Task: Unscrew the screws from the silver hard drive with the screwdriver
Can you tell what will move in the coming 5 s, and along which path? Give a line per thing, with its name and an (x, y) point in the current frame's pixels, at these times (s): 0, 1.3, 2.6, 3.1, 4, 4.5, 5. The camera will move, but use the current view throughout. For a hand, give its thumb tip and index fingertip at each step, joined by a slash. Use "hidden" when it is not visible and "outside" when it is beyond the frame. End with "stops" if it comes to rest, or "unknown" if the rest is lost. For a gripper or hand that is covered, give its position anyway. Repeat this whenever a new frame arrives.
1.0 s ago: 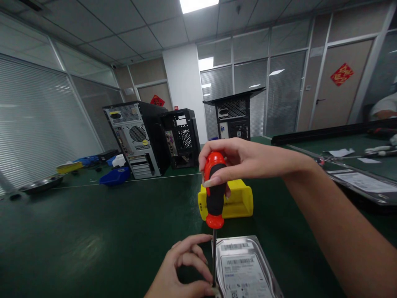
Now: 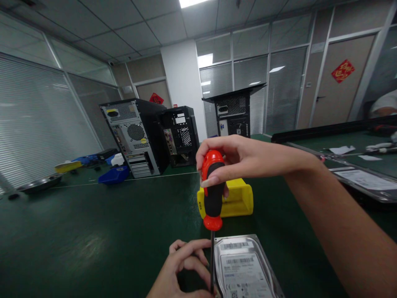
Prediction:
red and black screwdriver: (213, 206) (208, 216) (213, 215) (212, 214) (207, 215) stops
left hand: outside/(213, 245) outside/(215, 252) outside/(214, 249) outside/(213, 247) outside/(214, 255) (213, 297)/(214, 254) (212, 296)/(214, 249)
right hand: (204, 189)/(201, 172) (200, 204)/(192, 180) (206, 207)/(200, 185) (205, 207)/(198, 184) (202, 211)/(194, 186) stops

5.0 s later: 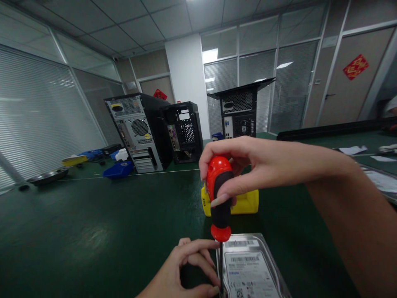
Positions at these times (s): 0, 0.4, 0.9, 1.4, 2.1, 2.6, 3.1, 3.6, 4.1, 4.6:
red and black screwdriver: (221, 215) (219, 217) (215, 221) (211, 231) (212, 229) (212, 231) (216, 237) (211, 242) (210, 234) (208, 241)
left hand: (218, 294)/(220, 246) outside/(222, 250) outside/(221, 245) outside/(222, 279) outside/(222, 252) outside/(225, 246) unknown
right hand: (213, 208)/(205, 183) (212, 212)/(203, 186) (207, 221)/(197, 190) (191, 246)/(181, 209) (194, 235)/(181, 202) (196, 247)/(186, 204) (204, 247)/(201, 210) (188, 263)/(193, 215) (190, 247)/(180, 212) (183, 261)/(184, 219)

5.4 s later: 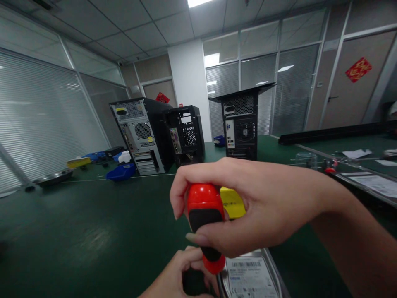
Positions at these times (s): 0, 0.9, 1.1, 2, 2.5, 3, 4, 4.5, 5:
red and black screwdriver: (208, 223) (203, 218) (202, 216) (204, 243) (206, 239) (209, 251) (201, 257) (204, 247) (202, 252)
left hand: outside/(221, 283) outside/(222, 282) outside/(222, 285) outside/(222, 284) outside/(225, 284) outside/(225, 272) outside/(222, 279) outside/(223, 283) outside/(223, 289)
right hand: (199, 252)/(181, 221) (183, 256)/(178, 217) (181, 257)/(177, 214) (170, 249)/(178, 220) (180, 213)/(185, 219) (158, 259)/(189, 222) (170, 252)/(165, 249) (180, 234)/(190, 225) (172, 249)/(181, 221)

